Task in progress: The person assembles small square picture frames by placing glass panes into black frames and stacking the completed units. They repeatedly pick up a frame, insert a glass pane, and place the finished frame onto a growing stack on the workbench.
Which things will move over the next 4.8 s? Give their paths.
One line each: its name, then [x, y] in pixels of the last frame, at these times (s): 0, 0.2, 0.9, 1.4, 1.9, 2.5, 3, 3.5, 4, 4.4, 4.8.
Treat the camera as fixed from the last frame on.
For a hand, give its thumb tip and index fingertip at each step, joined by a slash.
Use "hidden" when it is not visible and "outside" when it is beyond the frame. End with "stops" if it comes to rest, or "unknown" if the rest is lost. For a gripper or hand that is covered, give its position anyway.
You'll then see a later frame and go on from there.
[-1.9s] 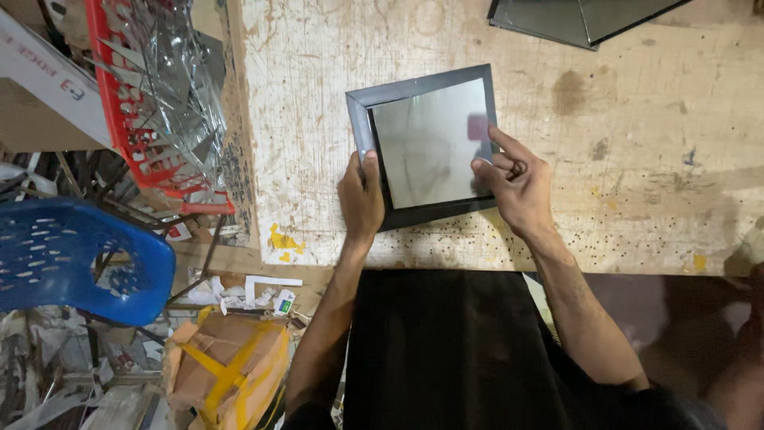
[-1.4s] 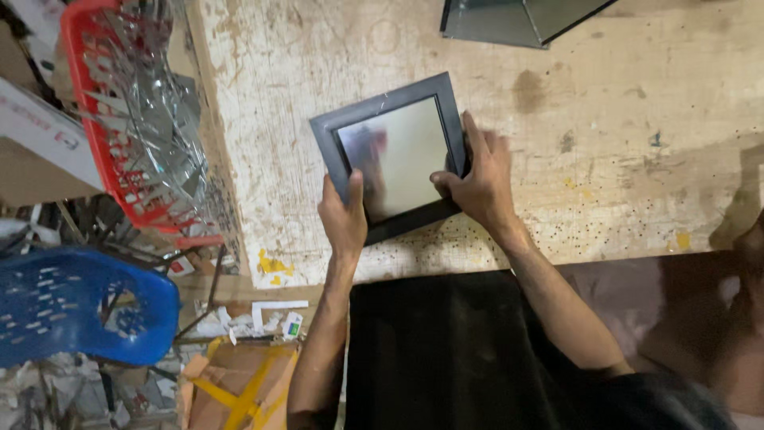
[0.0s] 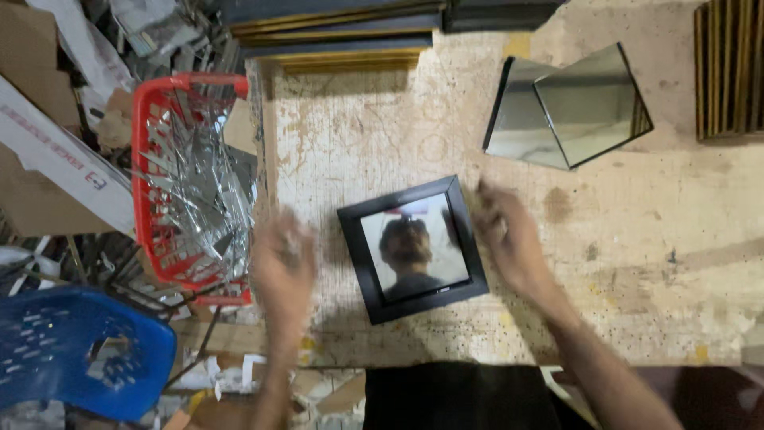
stack of black gold-edged frames: [334, 17] [334, 17] [290, 42] [348, 160] [411, 280] [408, 292] [413, 268] [422, 262] stops
black square frame: hidden hidden hidden [632, 265] [632, 265] [632, 265] [632, 265] [632, 265] [615, 265] [580, 251] [580, 251]
left hand: [305, 226]/[286, 212] [175, 60]/[159, 43] [202, 22]/[160, 4] [299, 232]/[294, 224] [364, 275]/[365, 267] [363, 292]/[368, 277] [357, 304]/[352, 288] [348, 282]/[323, 269] [420, 358]/[414, 343] [401, 355]/[389, 333] [337, 265]/[328, 243]
right hand: [471, 216]/[483, 176] [473, 80]/[478, 38] [406, 17]/[371, 41] [446, 251]/[444, 230] [472, 296]/[470, 239] [468, 279]/[454, 216] [478, 294]/[492, 244] [475, 273]/[481, 231] [636, 301]/[668, 291] [611, 292]/[639, 275] [582, 255]/[580, 226]

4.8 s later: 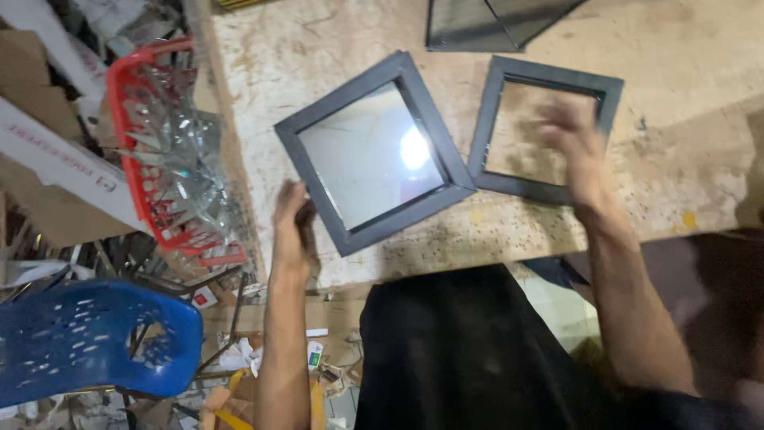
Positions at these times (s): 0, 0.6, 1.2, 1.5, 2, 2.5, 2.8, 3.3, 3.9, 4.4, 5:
stack of black gold-edged frames: [374, 155] [366, 163] [330, 145] [331, 137] [299, 93] outside outside outside outside stops
left hand: [301, 187]/[297, 176] [337, 192]/[320, 173] [312, 215]/[313, 193] [310, 211]/[310, 191] [294, 185]/[283, 171] outside outside outside [212, 139]/[231, 146] [451, 147]/[438, 125] [454, 158]/[440, 142]
right hand: [544, 137]/[543, 112] [427, 162]/[417, 107] [406, 166]/[390, 76] [416, 164]/[395, 132] [388, 147]/[366, 83] outside outside outside [699, 99]/[660, 81] [715, 143]/[732, 140] [712, 131]/[735, 133]

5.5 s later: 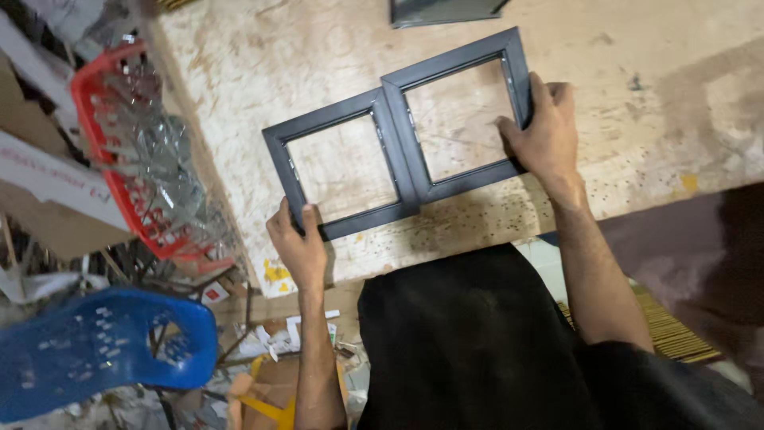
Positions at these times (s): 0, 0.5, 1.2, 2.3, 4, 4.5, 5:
black square frame: [341, 165] [341, 166] [346, 163] [378, 170] [383, 167] [383, 167] [384, 160]
black square frame: [460, 117] [500, 104] [360, 151] [380, 170] [231, 159] [237, 98] [237, 98]
square mirror pane: [460, 8] hidden hidden outside [233, 161] [238, 100] [238, 100]
square mirror pane: outside outside outside outside outside [471, 17] [402, 164]
left hand: [312, 206]/[287, 197] [307, 209]/[297, 195] [309, 208]/[300, 192] [338, 211]/[326, 209] [209, 210]/[186, 211] [272, 193]/[262, 184] [348, 209]/[331, 201]
right hand: [507, 121]/[538, 77] [584, 94]/[577, 80] [418, 135]/[415, 116] outside [461, 36]/[484, 3] outside [449, 166]/[450, 133]

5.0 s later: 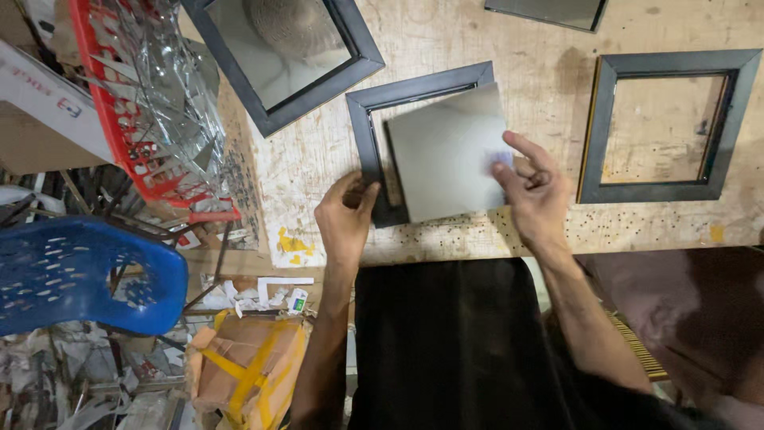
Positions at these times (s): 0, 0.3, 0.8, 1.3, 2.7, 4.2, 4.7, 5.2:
black square frame: [424, 143] [422, 142] [420, 140] [421, 143] [284, 33] outside outside hidden
black square frame: [281, 38] [281, 38] [281, 38] [281, 38] hidden outside outside hidden
square mirror pane: [449, 153] [437, 147] [434, 142] [431, 143] [277, 19] outside outside hidden
left hand: [375, 186]/[358, 174] [373, 187]/[357, 172] [372, 187]/[356, 173] [387, 186]/[359, 172] [256, 87]/[233, 80] outside outside outside
right hand: [495, 166]/[506, 132] [474, 164]/[491, 130] [468, 156]/[484, 123] [465, 162]/[503, 116] [348, 42]/outside outside unknown

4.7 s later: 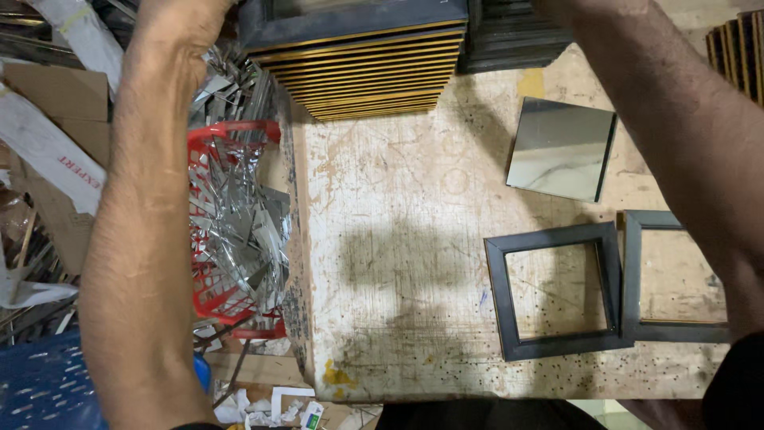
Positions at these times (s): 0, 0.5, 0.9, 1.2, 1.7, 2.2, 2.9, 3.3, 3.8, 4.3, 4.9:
black square frame: [556, 290] [556, 290] [556, 290] [558, 294] [522, 282] [435, 285] [392, 297] [393, 295] [388, 299] stops
black square frame: [683, 277] [683, 277] [669, 265] [660, 262] [662, 267] [565, 273] [514, 297] stops
square mirror pane: [561, 149] [561, 149] [561, 149] [561, 149] [561, 149] [561, 149] [561, 149] [561, 149] [561, 149] [558, 146] [586, 165]
left hand: [222, 18]/[215, 25] [176, 181]/[182, 188] [451, 317]/[440, 295] [511, 350]/[504, 313] [509, 361]/[502, 335] [433, 364]/[426, 340] [368, 366]/[367, 354] [360, 365]/[358, 364] [345, 364]/[335, 361] stops

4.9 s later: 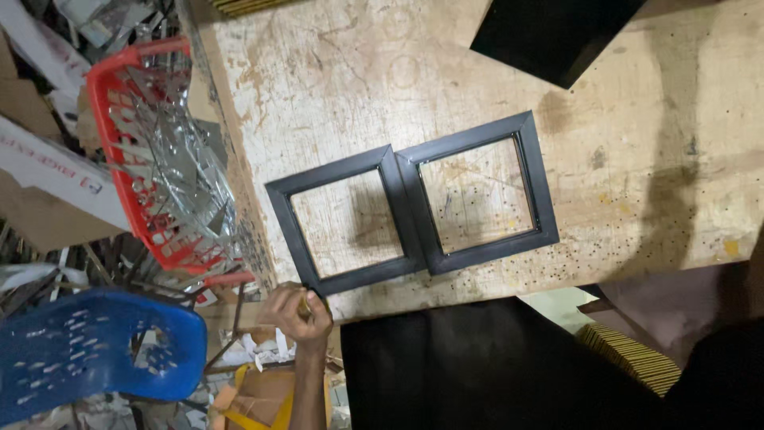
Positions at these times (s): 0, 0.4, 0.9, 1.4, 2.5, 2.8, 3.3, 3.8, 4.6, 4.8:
black square frame: [346, 222] [344, 223] [344, 223] [344, 223] [344, 223] [344, 223] [343, 220] [379, 213] stops
black square frame: [477, 192] [477, 192] [475, 192] [474, 193] [416, 86] [332, 58] [327, 135] stops
square mirror pane: [555, 33] [553, 138] [480, 193] [476, 190] [421, 87] [332, 63] [336, 103] stops
square mirror pane: hidden [546, 26] [546, 26] [546, 26] [546, 26] [546, 26] [545, 21] [571, 167] [373, 217] [376, 217]
left hand: [310, 293]/[302, 293] [361, 272]/[347, 263] [433, 250]/[417, 203] [433, 250]/[424, 202] [374, 146]/[361, 127] [295, 117]/[260, 93] [327, 246]/[285, 238] [350, 257]/[329, 243] [354, 251]/[324, 232] [359, 254]/[328, 238]
right hand: [587, 18]/[590, 11] [617, 126]/[614, 98] [521, 190]/[537, 153] [509, 195]/[527, 160] [489, 83]/[497, 67] [402, 66]/[411, 23] [546, 68]/outside [564, 210]/[600, 147] [412, 210]/[415, 172] [417, 215]/[430, 174]

